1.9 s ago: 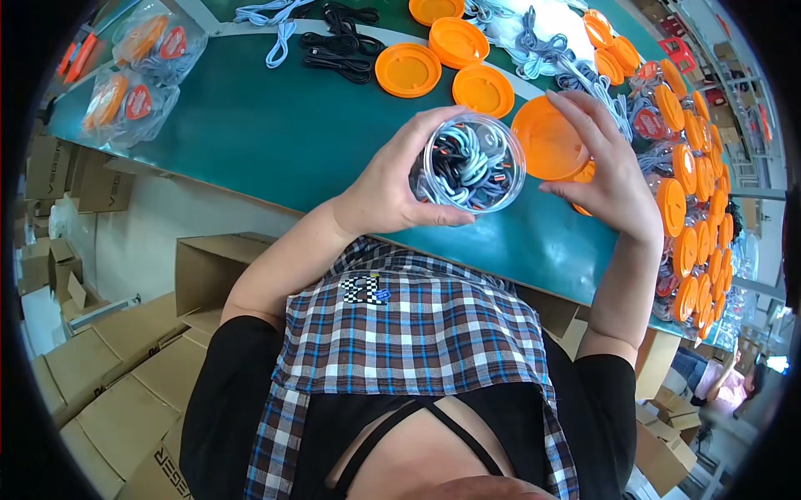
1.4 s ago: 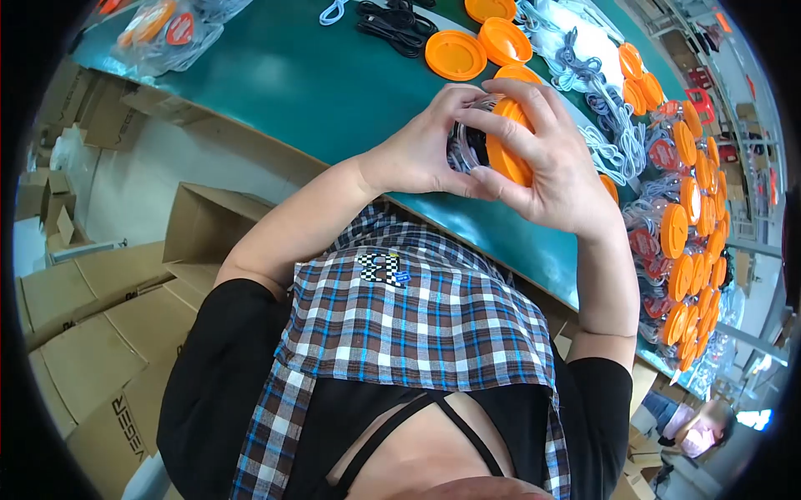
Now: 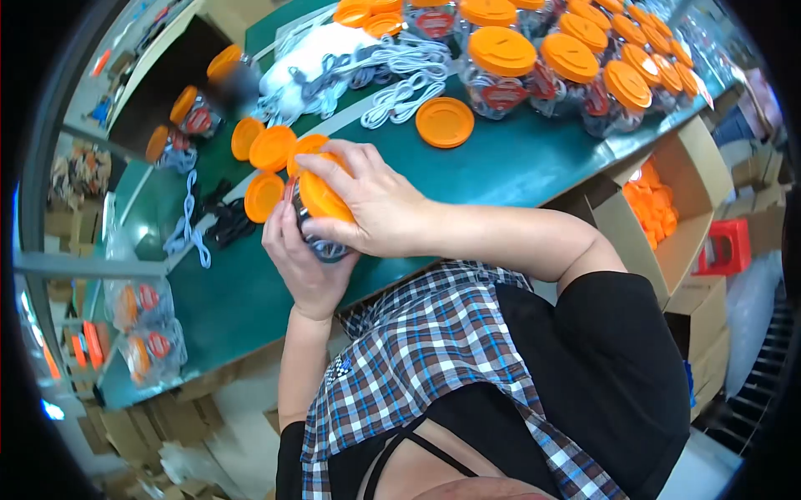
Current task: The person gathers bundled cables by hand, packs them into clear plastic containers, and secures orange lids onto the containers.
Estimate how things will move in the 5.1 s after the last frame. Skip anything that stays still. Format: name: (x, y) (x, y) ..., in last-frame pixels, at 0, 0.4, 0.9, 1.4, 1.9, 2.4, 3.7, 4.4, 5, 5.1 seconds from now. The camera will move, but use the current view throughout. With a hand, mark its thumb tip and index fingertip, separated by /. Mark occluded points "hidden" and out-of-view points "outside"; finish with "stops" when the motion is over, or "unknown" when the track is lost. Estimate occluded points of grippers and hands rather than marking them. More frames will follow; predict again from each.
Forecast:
clear plastic jar: (319, 225) (400, 208) (500, 190) (540, 129) (549, 132) stops
orange lid: (325, 194) (436, 179) (539, 166) (559, 103) stops
bunch of coiled cables: (190, 231) (190, 231) (190, 231) (190, 231) (190, 231) (172, 224) (165, 259) (155, 243) (233, 286) (226, 296)
left hand: (355, 243)/(288, 200) (424, 230)/(393, 156) (514, 219)/(505, 139) (431, 172)/(415, 135) (199, 252)/(193, 256) (177, 215)/(182, 224) (173, 258)/(170, 258) (161, 240)/(145, 223) (233, 280)/(215, 261) (228, 283)/(217, 269)
right hand: (320, 222)/(299, 169) (407, 211)/(405, 142) (519, 192)/(513, 141) (538, 104)/(538, 83) (373, 207)/(350, 204) (322, 242)/(305, 239) (313, 244)/(302, 241) (307, 238)/(295, 234) (260, 285)/(245, 276) (255, 293)/(242, 289)

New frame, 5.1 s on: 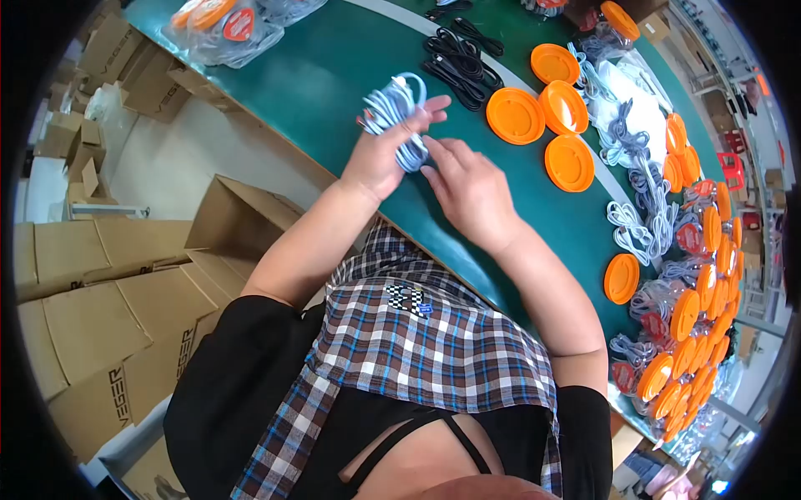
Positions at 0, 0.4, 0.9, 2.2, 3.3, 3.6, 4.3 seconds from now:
bunch of coiled cables: (398, 116) (381, 100) (378, 104) (394, 89) (482, 113) (479, 104) (508, 194)
black coiled cables: (459, 67) (448, 54) (460, 44) (405, 102) (484, 124) (478, 118) (510, 214)
mint green coiled cables: (592, 81) (592, 81) (592, 81) (592, 81) (588, 86) (600, 53) (564, 132)
left hand: (432, 124)/(431, 91) (393, 109)/(396, 100) (391, 108)/(395, 101) (424, 88)/(417, 75) (505, 133)/(501, 105) (502, 123)/(496, 100) (524, 165)/(542, 149)
right hand: (435, 169)/(432, 149) (462, 57)/(468, 49) (464, 47)/(474, 44) (528, 125)/(521, 125) (587, 90)/(594, 76) (584, 60)/(597, 61) (550, 156)/(546, 146)

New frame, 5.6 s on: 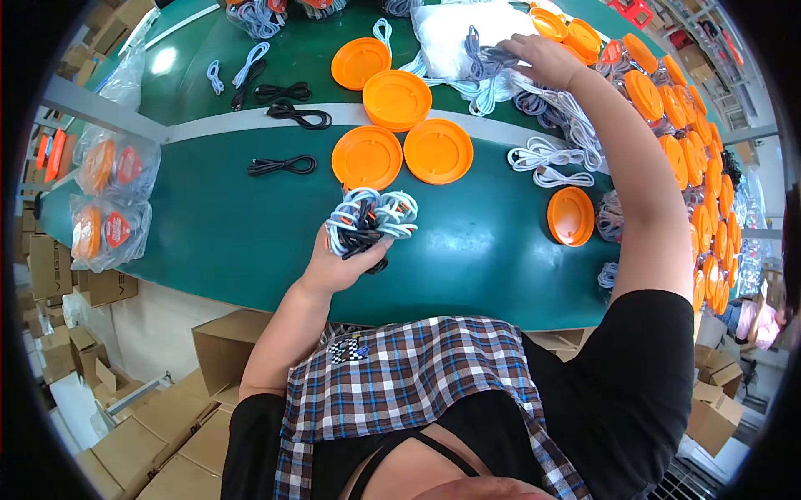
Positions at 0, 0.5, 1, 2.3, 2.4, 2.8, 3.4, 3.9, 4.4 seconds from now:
bunch of coiled cables: (369, 221) (371, 222) (354, 215) (334, 211) (346, 214) (340, 219) (326, 228) (389, 260) (489, 286)
black coiled cables: (362, 237) (361, 237) (348, 233) (330, 232) (341, 233) (334, 237) hidden hidden hidden
mint green coiled cables: (396, 214) (393, 212) (365, 214) (347, 220) (361, 217) (350, 218) (322, 226) (413, 289) hidden
grey coiled cables: (491, 56) (527, 39) (475, 43) (362, 239) (371, 241) (365, 244) (334, 254) (388, 304) hidden
white coiled cables: (546, 157) (546, 157) (546, 157) (546, 157) (532, 159) (554, 165) (526, 143) (431, 248) (460, 241)
left hand: (387, 243)/(386, 211) (387, 243)/(383, 213) (376, 236)/(367, 201) (364, 230)/(345, 203) (374, 239)/(357, 212) (373, 240)/(353, 209) (354, 247)/(342, 193) (393, 303)/(394, 251) (458, 279)/(465, 230)
right hand: (520, 66)/(507, 55) (525, 56)/(534, 47) (459, 54)/(471, 49) (559, 153)/(549, 144) (556, 156)/(547, 147) (573, 189)/(574, 181) (517, 172)/(519, 158) (415, 307)/(398, 292) (504, 334)/(565, 288)

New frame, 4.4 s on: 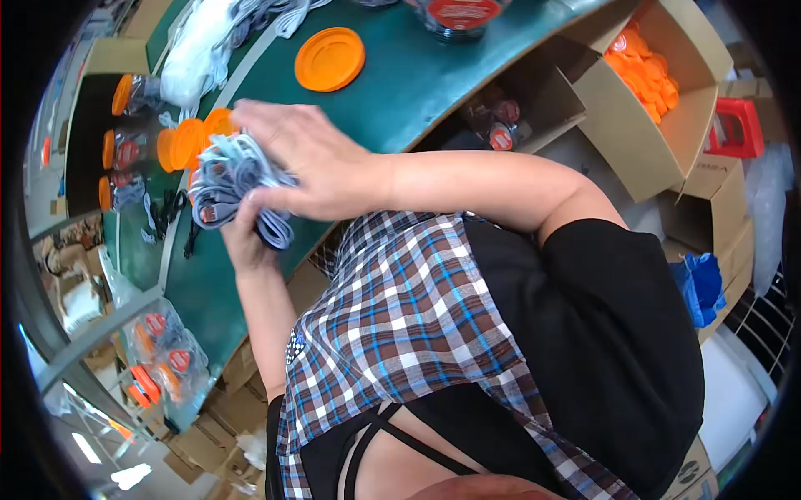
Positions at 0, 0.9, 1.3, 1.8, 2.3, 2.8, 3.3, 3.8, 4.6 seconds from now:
bunch of coiled cables: (238, 185) (270, 156) (191, 196) (158, 251) (141, 236) (138, 211) (170, 198) (159, 229) (189, 260)
white coiled cables: (233, 174) (264, 131) (203, 176) (153, 223) hidden hidden hidden hidden hidden
clear plastic jar: hidden hidden hidden (472, 188) (240, 231) (215, 248) (231, 250) (223, 239) (187, 259)
left hand: (248, 197)/(233, 164) (290, 171)/(269, 142) (178, 193)/(183, 175) (165, 237)/(152, 228) (177, 241)/(119, 244) (175, 219)/(129, 208) (205, 219)/(158, 204) (214, 226)/(167, 217) (217, 285)/(183, 245)
right hand: (259, 205)/(236, 127) (482, 110)/(492, 102) (488, 91)/(496, 93) (502, 221)/(532, 161) (251, 240)/(185, 208) (214, 259)/(172, 222) (227, 259)/(186, 230) (171, 270)/(129, 255) (206, 272)/(166, 273)

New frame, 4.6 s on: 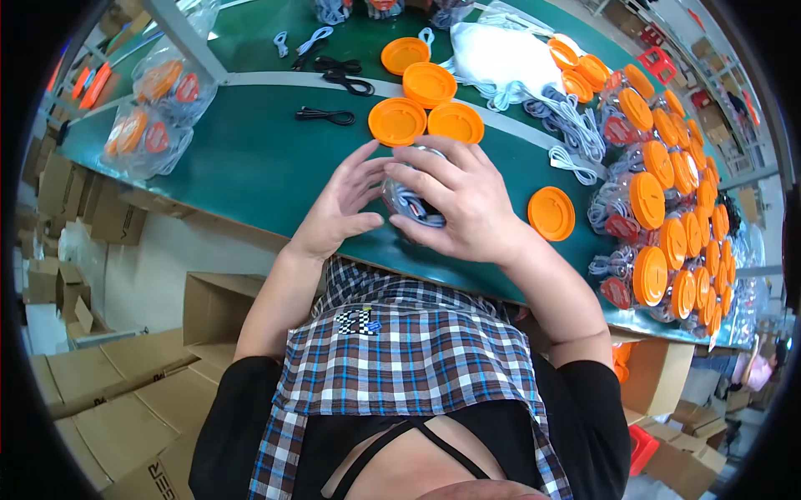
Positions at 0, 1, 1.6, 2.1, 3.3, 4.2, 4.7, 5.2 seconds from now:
bunch of coiled cables: (417, 194) (365, 152) (330, 178) (344, 184) (455, 190) (499, 164) stops
clear plastic jar: (417, 190) (372, 155) (345, 176) (358, 179) (450, 180) (500, 157) stops
orange lid: (456, 124) (453, 129) (337, 152) (334, 159) (485, 149) (524, 131) stops
orange lid: (551, 214) (551, 214) (551, 214) (551, 214) (551, 214) (541, 212) (576, 157) (570, 73)
orange lid: (429, 84) (429, 84) (429, 84) (429, 84) (429, 84) (429, 84) (430, 82) (467, 34)
left hand: (381, 224)/(374, 143) (389, 199)/(346, 114) (377, 199)/(347, 121) (359, 205)/(375, 147) (469, 206)/(445, 128) (429, 214)/(438, 178) (439, 107)/(424, 80) (481, 50)/(463, 32)
right hand: (401, 212)/(385, 159) (446, 158)/(458, 98) (327, 194)/(293, 154) (321, 178)/(303, 140) (520, 217)/(553, 171) (524, 227)/(556, 204) (559, 162)/(588, 154) (570, 66)/(584, 64)

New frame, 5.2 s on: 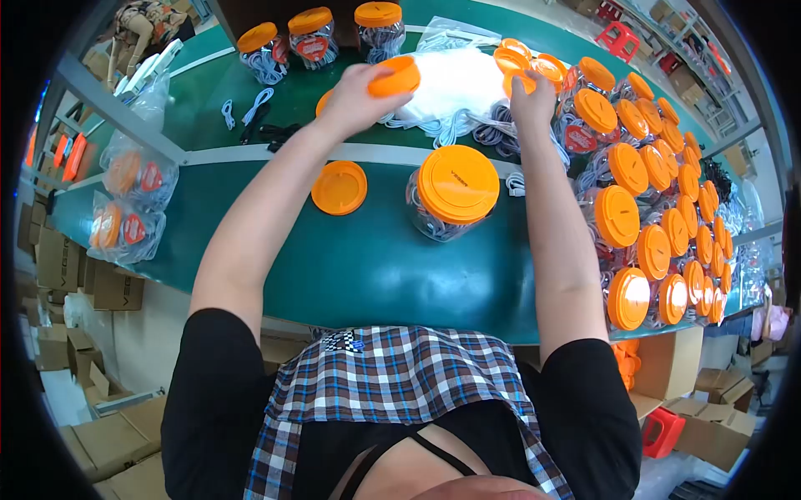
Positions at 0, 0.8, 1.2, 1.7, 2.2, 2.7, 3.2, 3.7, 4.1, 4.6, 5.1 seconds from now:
orange lid: (519, 84) (538, 91) (538, 91) (538, 91) (538, 91) (538, 91) (538, 91) hidden hidden hidden hidden
orange lid: (339, 187) (344, 192) (349, 188) (346, 196) (340, 146) (508, 78) (543, 82) hidden hidden hidden hidden
orange lid: (325, 104) (325, 104) (325, 104) (325, 104) (325, 104) (506, 52) (528, 42) hidden hidden hidden hidden
left hand: (406, 95)/(388, 76) (360, 224)/(370, 194) (350, 215)/(361, 176) (352, 216)/(365, 173) (348, 161)/(350, 128) (512, 81)/(494, 49) (359, 276)/(355, 267) (230, 323)/(236, 314) (252, 369)/(259, 359) (276, 383)/(286, 373) (321, 382)/(336, 372)
right hand: (514, 81)/(530, 74) (505, 279)/(513, 259) (493, 294)/(504, 264) (495, 297)/(506, 265) (501, 292)/(512, 260) (496, 296)/(507, 267) (500, 296)/(506, 282) (249, 466)/outside unknown

